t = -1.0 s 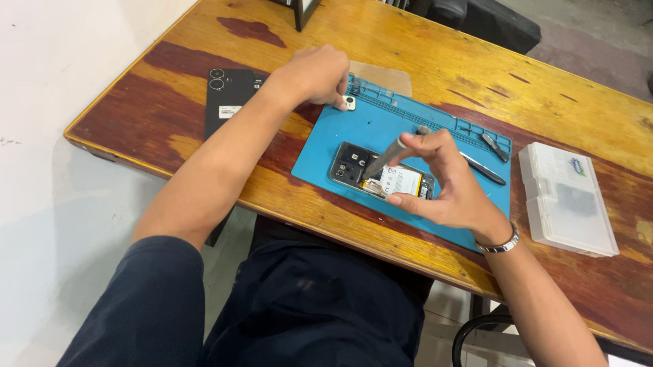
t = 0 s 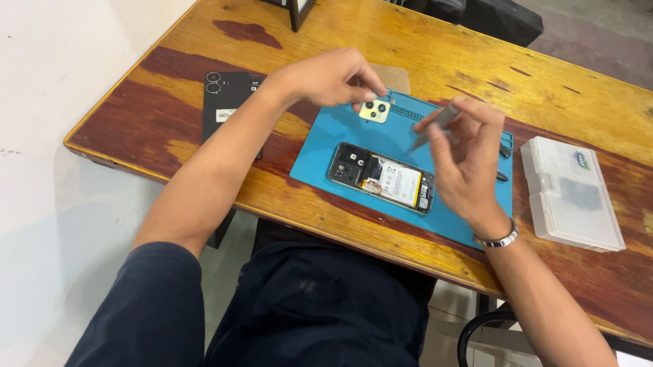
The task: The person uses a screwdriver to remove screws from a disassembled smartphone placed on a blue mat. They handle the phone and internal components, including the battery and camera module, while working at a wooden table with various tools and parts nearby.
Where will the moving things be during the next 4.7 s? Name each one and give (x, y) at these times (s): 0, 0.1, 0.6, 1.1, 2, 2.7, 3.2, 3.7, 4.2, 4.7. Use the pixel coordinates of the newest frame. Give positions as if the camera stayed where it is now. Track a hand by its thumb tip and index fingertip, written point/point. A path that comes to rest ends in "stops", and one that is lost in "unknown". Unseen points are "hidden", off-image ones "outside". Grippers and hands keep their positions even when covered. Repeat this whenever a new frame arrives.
gray precision screwdriver: (439, 123) (452, 116) (446, 138) (442, 137) (467, 128) (456, 139) (448, 139) (446, 137) (478, 113) (485, 115)
pale square camera lens cover: (374, 110) (387, 115) (434, 135) (432, 149) (430, 155) stops
left hand: (374, 98)/(385, 94) (385, 102)/(392, 103) (424, 133)/(424, 132) (358, 118)/(367, 111) (373, 88)/(365, 90) (427, 119)/(420, 137) (434, 122)/(433, 133) (433, 127)/(420, 144) (423, 100)/(415, 124) (430, 110)/(422, 138)
right hand: (431, 132)/(455, 106) (439, 121)/(454, 104) (405, 141)/(428, 116) (416, 164)/(426, 128) (452, 129)/(460, 116) (435, 133)/(445, 121) (429, 134)/(435, 134) (427, 141)/(432, 130) (468, 114)/(507, 97) (483, 113)/(521, 115)

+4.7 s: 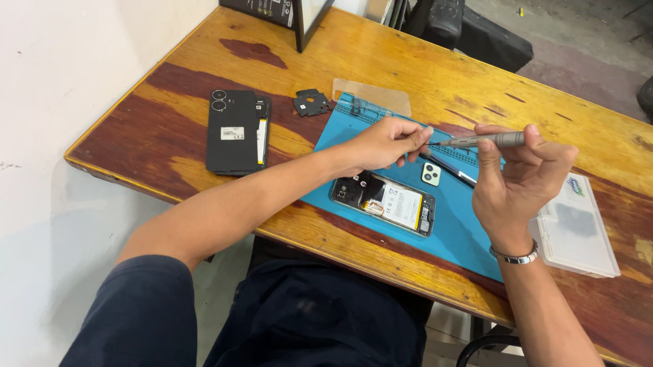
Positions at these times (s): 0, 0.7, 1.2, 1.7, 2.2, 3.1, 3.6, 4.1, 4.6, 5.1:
gray precision screwdriver: (487, 140) (477, 143) (476, 142) (491, 138) (476, 144) (470, 143) (468, 143) (467, 143) (463, 143) (432, 144)
tiny black screw: hidden hidden (418, 147) (431, 144) (418, 150) (417, 152) (415, 151) (414, 150) (413, 152) (388, 162)
left hand: (432, 132)/(423, 158) (426, 147)/(410, 155) (414, 153)/(412, 156) (410, 157)/(408, 145) (411, 162)/(408, 150) (412, 164)/(409, 153) (410, 162)/(409, 151) (408, 162)/(407, 151) (408, 163)/(407, 152) (383, 173)/(385, 165)
right hand: (484, 138)/(521, 142) (477, 140)/(516, 144) (478, 137)/(516, 144) (492, 134)/(533, 140) (476, 143)/(514, 143) (469, 141)/(505, 140) (467, 141)/(501, 142) (467, 139)/(503, 142) (460, 143)/(495, 137) (429, 152)/(457, 127)

